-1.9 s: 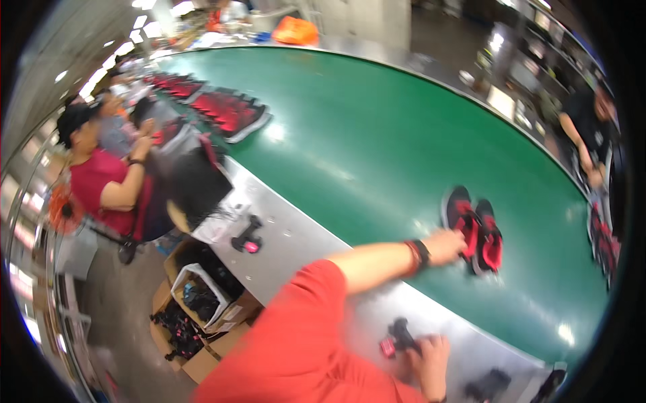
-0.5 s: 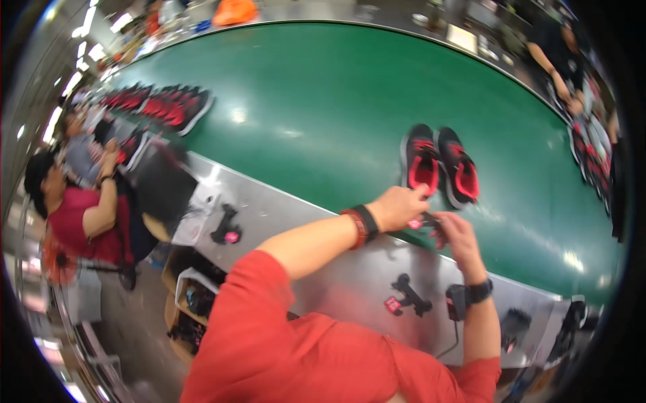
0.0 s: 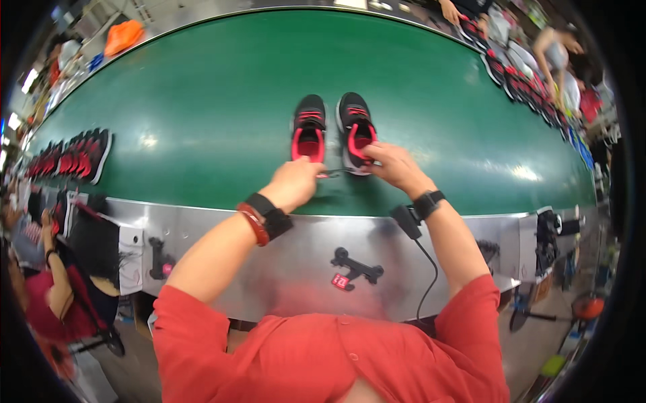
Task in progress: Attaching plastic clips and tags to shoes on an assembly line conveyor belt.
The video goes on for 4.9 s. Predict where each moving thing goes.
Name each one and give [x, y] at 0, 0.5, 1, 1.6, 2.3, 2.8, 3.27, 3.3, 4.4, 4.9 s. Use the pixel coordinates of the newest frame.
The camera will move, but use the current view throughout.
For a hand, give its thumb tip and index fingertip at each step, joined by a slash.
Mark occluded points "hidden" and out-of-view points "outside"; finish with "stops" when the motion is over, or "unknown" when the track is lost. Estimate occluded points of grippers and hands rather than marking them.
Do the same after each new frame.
black and red sneaker: [309, 131] [300, 131] [304, 121] [262, 119] stops
black and red sneaker: [356, 131] [356, 131] [216, 181] stops
black and red sneaker: hidden hidden hidden hidden hidden [420, 108] [420, 108] [420, 108] [407, 107] [401, 102]
black and red sneaker: hidden hidden hidden hidden hidden [451, 118] [451, 118] [451, 118] [438, 107] [430, 97]
black plastic clip with red tag: [334, 173] [322, 173] [324, 176] [269, 164] stops
left hand: [311, 175]/[322, 170] [308, 178]/[317, 174] [297, 188]/[316, 160] [329, 246]/[346, 238] [335, 249]/[343, 243] [335, 247]/[344, 244] [345, 244]/[346, 243] [345, 245]/[346, 243] [345, 244]/[348, 234] [345, 234]/[348, 228]
right hand: [367, 169]/[366, 156] [345, 173]/[349, 168] [355, 185]/[355, 155] [350, 273]/[358, 242] [350, 270]/[356, 242] [351, 269]/[357, 244] [394, 211]/[398, 188] [401, 198]/[407, 176] [438, 127]/[430, 98] [420, 109]/[420, 78]

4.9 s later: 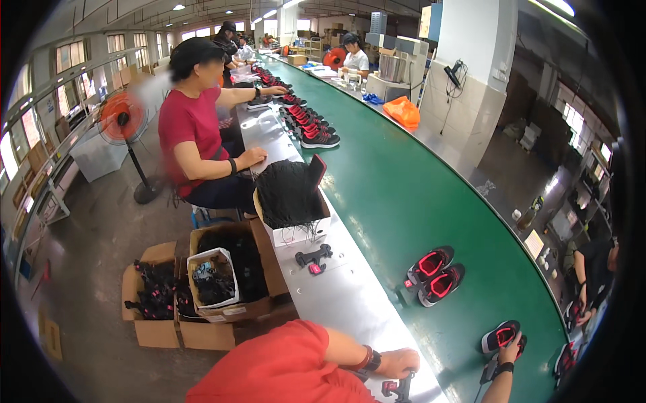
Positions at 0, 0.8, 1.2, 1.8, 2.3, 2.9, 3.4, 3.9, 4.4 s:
black and red sneaker: [500, 337] [478, 340] [471, 342] [465, 324] [467, 317] [460, 304] [463, 311] [462, 312] [458, 314]
black and red sneaker: [516, 347] [496, 351] [488, 352] [474, 339] stops
black plastic clip with red tag: hidden hidden hidden [396, 373] [398, 371] [414, 351] [447, 338] stops
black plastic clip with red tag: [401, 388] [401, 389] [405, 384] [408, 378] [436, 371] stops
left hand: [408, 372]/[413, 370] [413, 368]/[418, 367] [417, 365]/[426, 362] [436, 319]/[450, 316] [435, 328]/[443, 328] [432, 331]/[440, 329] [433, 329]/[451, 332] [436, 331]/[440, 333] [434, 331]/[437, 333]
right hand: [504, 350]/[522, 330] [465, 358]/[479, 350] [463, 364]/[481, 349] [385, 394]/[405, 382] [404, 380]/[407, 379] [420, 359]/[427, 348] [462, 350]/[474, 342] [451, 354]/[459, 350] [452, 353]/[460, 351]

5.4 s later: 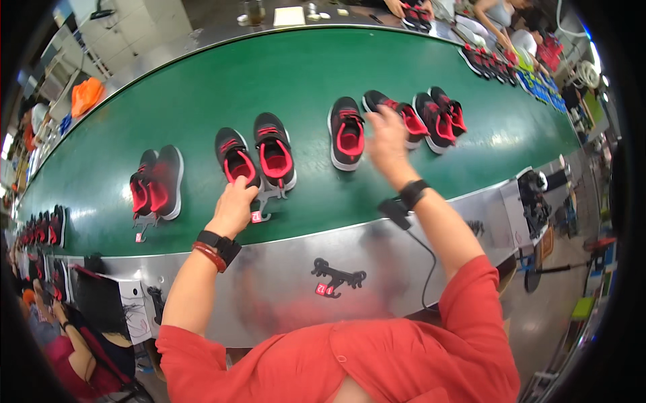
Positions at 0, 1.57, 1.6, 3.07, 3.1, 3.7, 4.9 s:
black and red sneaker: [236, 159] [172, 191] stops
black and red sneaker: [346, 133] [302, 170] [301, 170] [255, 174] [255, 174] [263, 172] [250, 170]
black and red sneaker: [397, 117] [314, 170] [314, 170] [314, 170] [314, 170] [314, 170] [285, 159]
black plastic clip with red tag: [264, 200] [186, 229] stops
black plastic clip with red tag: hidden [308, 305] [307, 309] [302, 250] [303, 247] [284, 244] [273, 210]
left hand: [251, 202]/[258, 194] [278, 184]/[281, 169] [284, 185]/[288, 171] [275, 222]/[280, 214] [274, 222]/[279, 215] [271, 217]/[285, 198] [262, 211]/[270, 198]
right hand: [376, 132]/[371, 119] [335, 276]/[314, 278] [335, 280]/[313, 282] [324, 252]/[322, 245] [324, 246]/[321, 237] [296, 229]/[290, 223] [299, 195]/[290, 180]

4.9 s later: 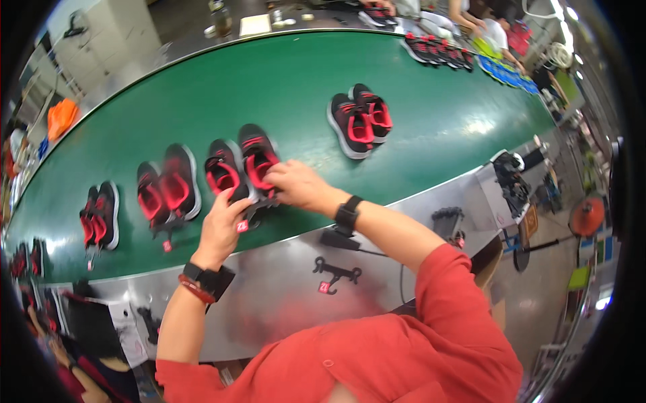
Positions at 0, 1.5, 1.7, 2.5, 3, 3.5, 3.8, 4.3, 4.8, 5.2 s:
black and red sneaker: [227, 173] [209, 192] stops
black and red sneaker: [260, 161] [242, 183] stops
black and red sneaker: [349, 126] [349, 126] [301, 170] [289, 168] [291, 173] [280, 172] [279, 172] [277, 164] [278, 177] [278, 177]
black and red sneaker: [371, 113] [371, 113] [371, 113] [371, 113] [371, 113] [323, 158] [328, 156] [315, 173] stops
black plastic clip with red tag: [252, 210] [233, 228] stops
black plastic clip with red tag: [336, 274] [330, 266] [330, 271] [319, 228] [306, 227] [312, 199] [312, 202] [313, 213] stops
bundle of black plastic clips: [448, 226] [448, 226] [448, 226] [448, 226] [448, 226] [448, 226] [448, 226] [448, 226] [440, 214] [377, 233]
left hand: [242, 214]/[249, 201] [292, 210]/[301, 189] [303, 201]/[308, 189] [298, 214]/[303, 204] [293, 219]/[307, 202] [287, 211]/[297, 201] [295, 210]/[299, 203] [272, 218]/[292, 190] [334, 221]/[356, 206] [387, 258]/[389, 220]
right hand: [277, 196]/[267, 182] [341, 275]/[341, 259] [341, 274]/[343, 263] [328, 231]/[321, 223] [316, 215]/[306, 216] [325, 199]/[328, 188] [325, 200]/[327, 189] [344, 204]/[339, 181] [446, 218]/[461, 203] [392, 257]/[385, 239]

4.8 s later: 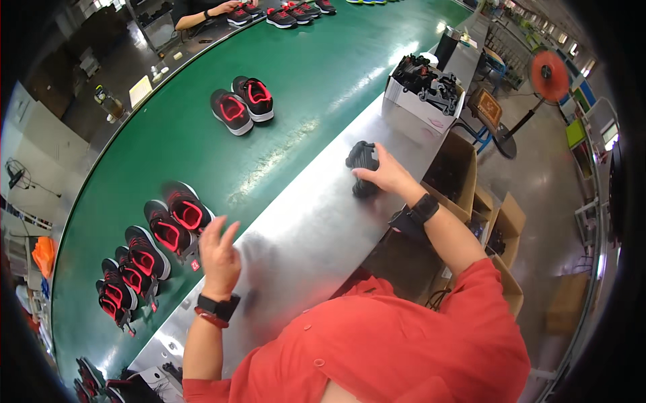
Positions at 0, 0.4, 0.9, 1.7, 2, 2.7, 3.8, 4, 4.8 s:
bundle of black plastic clips: [363, 167] [295, 227] [297, 244] [255, 237] [246, 252] [269, 257] [287, 250] [289, 251] [275, 239]
left hand: [226, 246]/[234, 223] [303, 253]/[288, 213] [296, 270]/[283, 232] [248, 240]/[250, 222] [250, 247]/[230, 229] [295, 275]/[292, 258] [312, 276]/[306, 254] [314, 278]/[310, 262] [303, 267]/[255, 227]
right hand: [357, 173]/[374, 145] [309, 250]/[285, 238] [317, 258]/[298, 212] [278, 265]/[270, 225] [285, 257]/[261, 233] [285, 265]/[285, 258] [299, 248]/[296, 245] [302, 252]/[301, 250] [312, 264]/[310, 260]

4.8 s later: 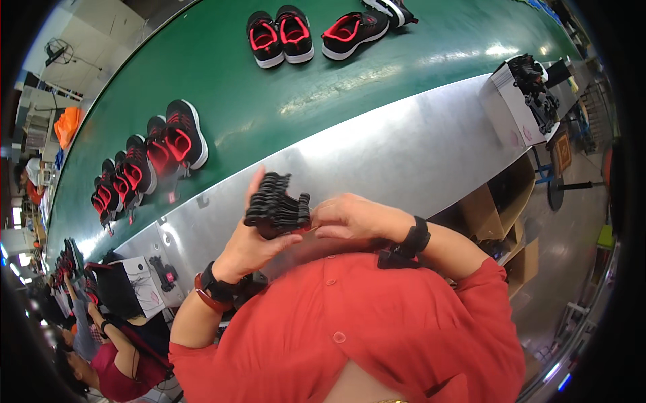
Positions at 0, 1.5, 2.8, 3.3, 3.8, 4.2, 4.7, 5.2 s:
black and red sneaker: [264, 39] [264, 39] [264, 39] [248, 37] [221, 58] [218, 68] [219, 68] [212, 75]
bundle of black plastic clips: [276, 207] [398, 148] [291, 145] [286, 110] stops
black plastic clip with red tag: hidden hidden hidden [306, 166] [280, 92] [285, 151] [269, 98] [273, 107]
left hand: [303, 242]/[266, 168] [337, 167]/[345, 149] [291, 175]/[294, 150] [248, 72]/[253, 59] [256, 96]/[255, 88] [242, 94]/[241, 87] [253, 103]/[250, 97] [251, 105]/[248, 99]
right hand: [317, 238]/[318, 231] [453, 191]/[449, 190] [331, 155]/[317, 144] [324, 162]/[321, 154] [291, 93]/[283, 85] [277, 137]/[274, 142] [282, 96]/[271, 88] [285, 106]/[274, 102]

